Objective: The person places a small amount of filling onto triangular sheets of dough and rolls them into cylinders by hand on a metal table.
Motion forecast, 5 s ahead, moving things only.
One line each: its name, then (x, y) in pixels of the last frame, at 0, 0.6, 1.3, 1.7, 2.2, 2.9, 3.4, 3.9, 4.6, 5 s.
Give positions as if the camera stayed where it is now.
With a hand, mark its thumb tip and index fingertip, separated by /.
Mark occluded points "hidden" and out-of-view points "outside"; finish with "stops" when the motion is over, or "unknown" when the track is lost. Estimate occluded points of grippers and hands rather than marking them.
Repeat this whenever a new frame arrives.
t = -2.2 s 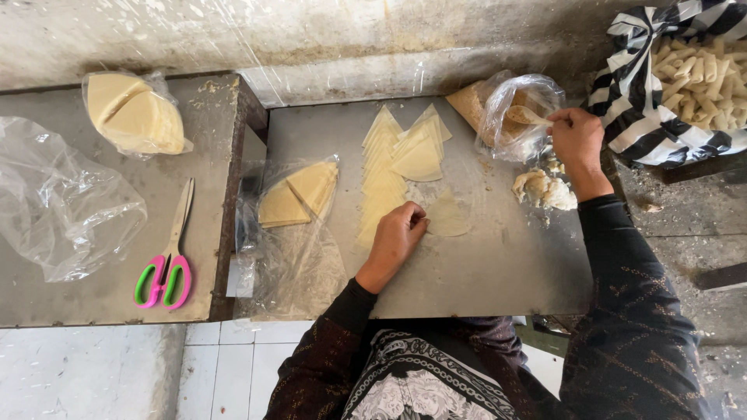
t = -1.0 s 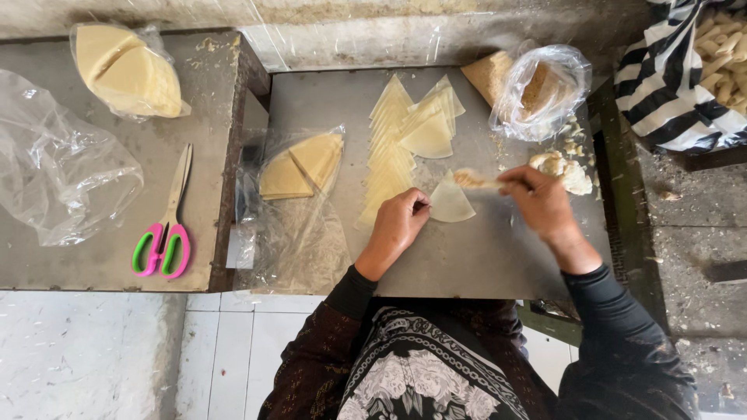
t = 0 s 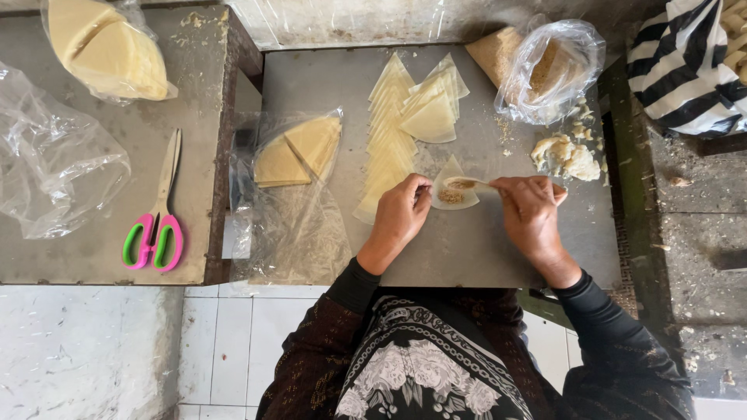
small plastic spoon: (473, 184) (552, 83) stops
left hand: (429, 191)/(428, 184) (434, 193)/(432, 184) (442, 196)/(439, 186) (442, 200)/(442, 192) (438, 202)/(441, 194) (442, 203)/(443, 194) (443, 204)/(447, 195) (446, 209)/(449, 193) stops
right hand: (501, 186)/(496, 184) (563, 89)/(566, 87) (477, 208)/(475, 194) (476, 206)/(474, 197) (487, 196)/(479, 189) (461, 199)/(465, 181) (467, 202)/(466, 190) (463, 208)/(462, 188) (460, 214)/(458, 193) (469, 207)/(458, 194)

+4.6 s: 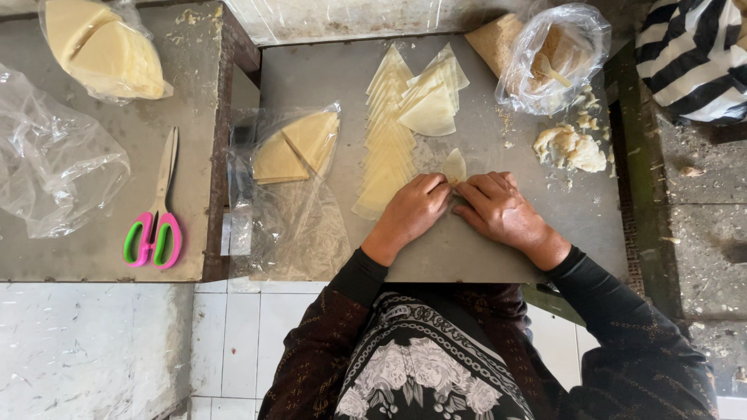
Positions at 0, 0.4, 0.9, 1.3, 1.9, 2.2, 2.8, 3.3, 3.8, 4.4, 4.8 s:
triangular dough sheet: (453, 175) (456, 178) (456, 181) (456, 177) (456, 173) (454, 177) (455, 175) (454, 171) (456, 170) (471, 162) hidden
left hand: (448, 199)/(448, 189) (451, 200)/(450, 191) (451, 187)/(449, 180) (451, 194)/(448, 186) (448, 184)/(443, 178) (445, 181)/(443, 178) (450, 178)/(446, 172) (448, 174)/(448, 166) (446, 170)/(449, 158) (446, 162)/(442, 152) (410, 121)/(400, 113)
right hand: (461, 208)/(459, 187) (471, 201)/(459, 188) (467, 189)/(463, 180) (462, 194)/(461, 186) (459, 189)/(461, 183) (460, 188)/(461, 174) (465, 181)/(464, 172) (467, 175)/(464, 168) (480, 184)/(469, 155) (480, 163)/(477, 153) unknown

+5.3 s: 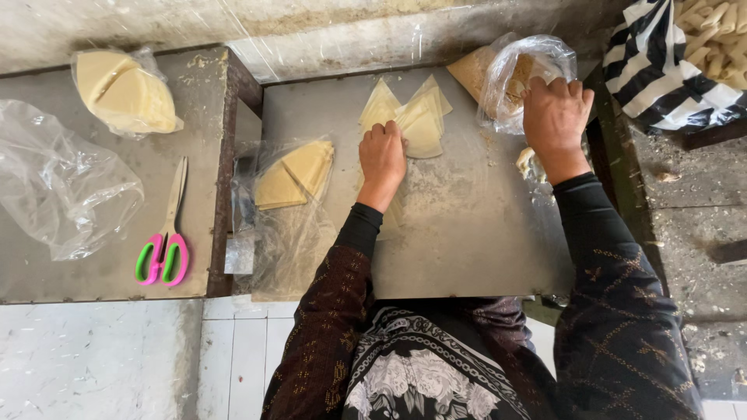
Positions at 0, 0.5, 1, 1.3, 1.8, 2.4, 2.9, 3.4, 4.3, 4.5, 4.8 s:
small plastic spoon: (522, 89) (525, 85) (534, 85) (535, 112) (457, 219) (452, 218) (496, 171) (517, 102) stops
triangular dough sheet: (420, 136) (423, 137) (481, 161) (447, 215) (443, 217) (441, 217) (438, 217) (439, 214) stops
left hand: (403, 141)/(393, 136) (406, 134)/(400, 129) (462, 152)/(461, 148) (430, 217)/(425, 207) (423, 222)/(419, 215) (425, 222)/(420, 215) (424, 223)/(419, 215) (424, 221)/(422, 210) (438, 228)/(436, 217) (438, 230)/(439, 220) (443, 237)/(442, 224)
right hand: (530, 97)/(540, 95) (538, 94)/(542, 96) (551, 89)/(553, 86) (559, 117)/(556, 114) (479, 216)/(478, 212) (479, 222)/(473, 211) (524, 177)/(523, 173) (537, 120)/(538, 104) (459, 227)/(456, 218) (454, 231)/(453, 222) (453, 237)/(452, 223)

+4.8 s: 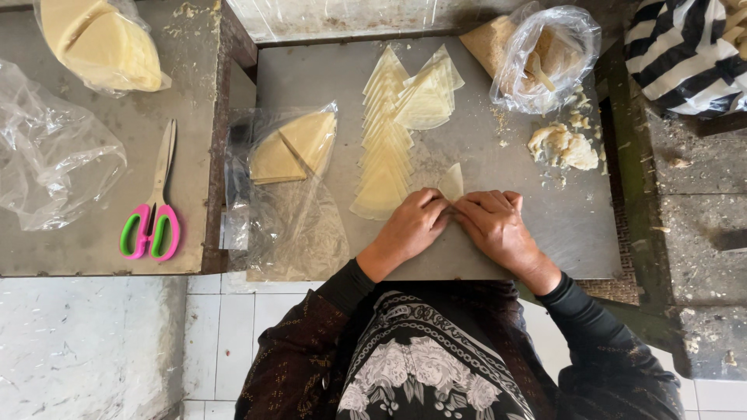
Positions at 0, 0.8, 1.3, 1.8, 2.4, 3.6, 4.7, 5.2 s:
triangular dough sheet: (451, 191) (454, 194) (452, 196) (455, 199) (453, 196) (456, 195) (449, 173) (584, 32)
left hand: (448, 218)/(448, 205) (445, 209)/(444, 205) (444, 201)/(440, 193) (442, 205)/(443, 200) (442, 198)/(440, 195) (443, 198)/(440, 192) (437, 179)/(437, 171) (413, 157)/(415, 149)
right hand: (459, 218)/(459, 203) (462, 210)/(458, 200) (465, 211)/(457, 204) (457, 211)/(458, 198) (457, 207)/(458, 197) (468, 201)/(466, 194) (462, 178)/(460, 168) (610, 42)/(605, 43)

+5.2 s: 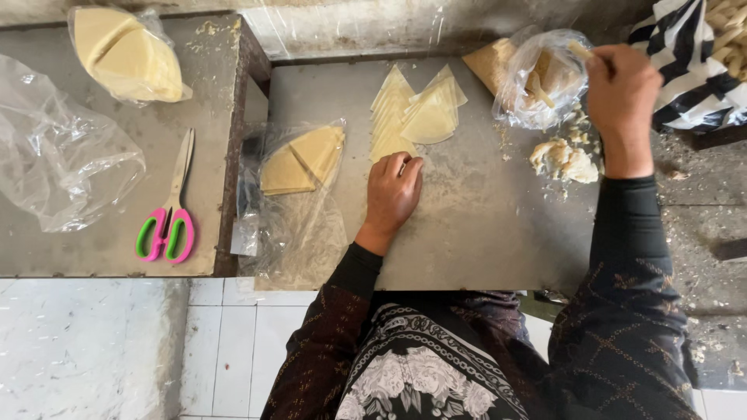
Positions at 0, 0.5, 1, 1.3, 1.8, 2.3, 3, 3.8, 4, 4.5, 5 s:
small plastic spoon: (538, 90) (538, 90) (538, 90) (538, 90) (538, 90) (538, 90) (535, 89) (564, 87) (518, 129) (464, 161) (478, 148)
triangular dough sheet: (428, 121) (428, 121) (432, 117) (439, 106) (491, 95) (454, 160) (454, 167) stops
left hand: (420, 166)/(422, 159) (413, 167)/(415, 157) (401, 162)/(402, 153) (404, 163)/(405, 153) (426, 173)/(427, 163) (436, 174)/(432, 165) (438, 174)/(435, 163) (432, 170)/(431, 161) stops

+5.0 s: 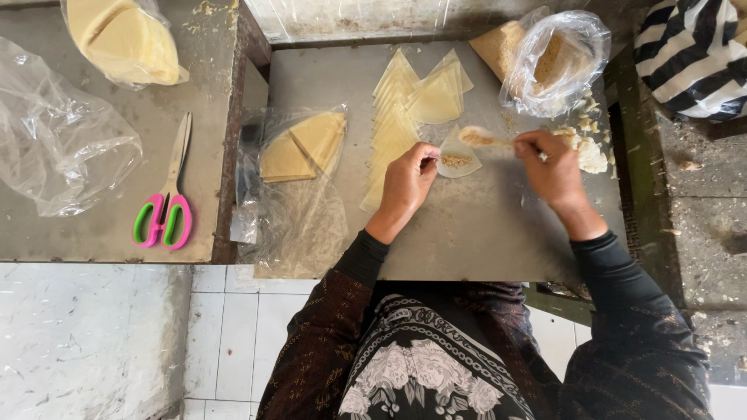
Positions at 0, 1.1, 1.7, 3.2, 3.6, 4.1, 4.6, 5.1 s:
small plastic spoon: (486, 139) (547, 80) stops
left hand: (437, 159)/(435, 150) (447, 167)/(446, 153) (449, 168)/(448, 159) (452, 163)/(453, 157) (453, 170)/(452, 162) (450, 162)/(447, 158) (451, 160)/(447, 158) (451, 155)/(446, 153)
right hand: (523, 144)/(519, 141) (485, 171)/(483, 162) (465, 169)/(463, 161) (470, 166)/(465, 158) (467, 173)/(467, 164) (461, 171)/(462, 163) (461, 169)/(462, 160) (466, 164)/(463, 155)

